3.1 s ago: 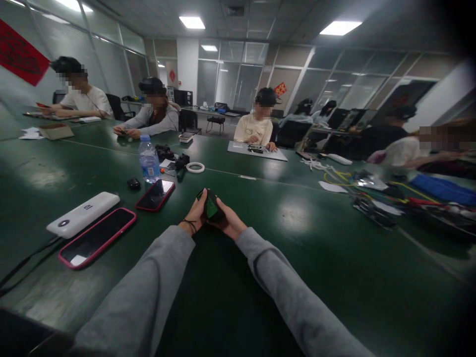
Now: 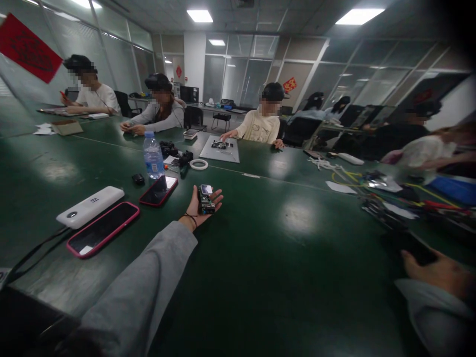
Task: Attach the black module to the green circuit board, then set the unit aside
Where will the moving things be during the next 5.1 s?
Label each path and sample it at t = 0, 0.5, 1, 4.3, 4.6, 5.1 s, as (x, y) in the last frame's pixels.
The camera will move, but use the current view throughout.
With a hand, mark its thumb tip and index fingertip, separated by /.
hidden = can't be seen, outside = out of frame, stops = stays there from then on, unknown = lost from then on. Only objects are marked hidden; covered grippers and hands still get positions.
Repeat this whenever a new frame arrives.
green circuit board: (207, 199) (208, 200) (212, 200) (300, 201) (215, 209) (220, 212)
black plastic module casing: hidden hidden (395, 243) (296, 204) (215, 211) (219, 216)
left hand: (198, 187)/(213, 188) (201, 186)/(213, 189) (205, 187)/(214, 190) (204, 187)/(209, 186) (210, 191)/(213, 189) (214, 194)/(217, 193)

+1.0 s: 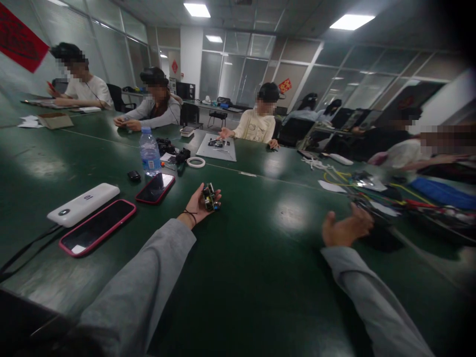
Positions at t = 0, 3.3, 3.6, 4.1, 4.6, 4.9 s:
green circuit board: (210, 197) (296, 199) (214, 206) (218, 210) (218, 208) (223, 207)
black plastic module casing: (383, 238) (292, 202) (214, 208) (219, 213) (219, 211) (224, 209)
left hand: (204, 184)/(213, 188) (203, 184)/(208, 184) (209, 188)/(212, 186) (213, 192)/(215, 190) stops
right hand: (315, 211)/(337, 201) (285, 201)/(292, 194) (217, 214)/(221, 196) (216, 219)/(222, 203) (217, 218)/(224, 204) (222, 215)/(228, 202)

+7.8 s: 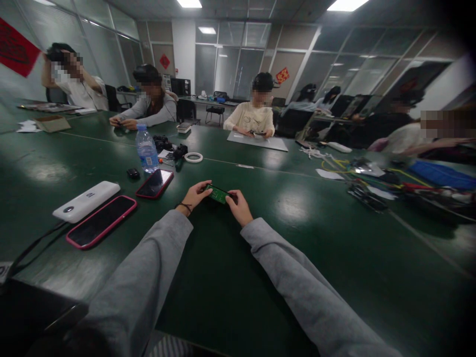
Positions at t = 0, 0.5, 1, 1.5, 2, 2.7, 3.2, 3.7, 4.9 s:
left hand: (212, 191)/(212, 181) (212, 191)/(212, 181) (212, 191)/(212, 181) (212, 191)/(212, 181) (212, 187)/(213, 182) (213, 193)/(210, 192) (210, 191)/(209, 191) (205, 185)/(203, 186) (215, 192)/(217, 185)
right hand: (227, 197)/(228, 193) (227, 197)/(228, 193) (226, 197)/(227, 193) (219, 201)/(224, 189) (228, 203)/(231, 189) (229, 207)/(221, 192) (232, 207)/(225, 192) (228, 205)/(230, 188) (221, 205)/(224, 196)

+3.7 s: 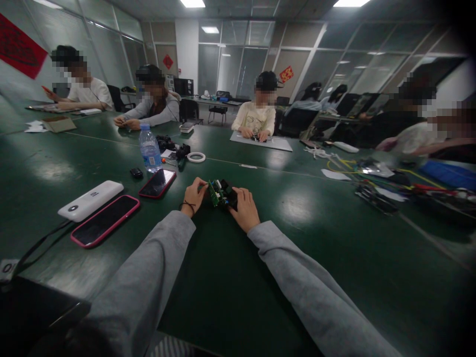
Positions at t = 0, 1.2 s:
left hand: (208, 186)/(206, 186) (218, 192)/(220, 185)
right hand: (231, 205)/(233, 189) (224, 205)/(227, 196)

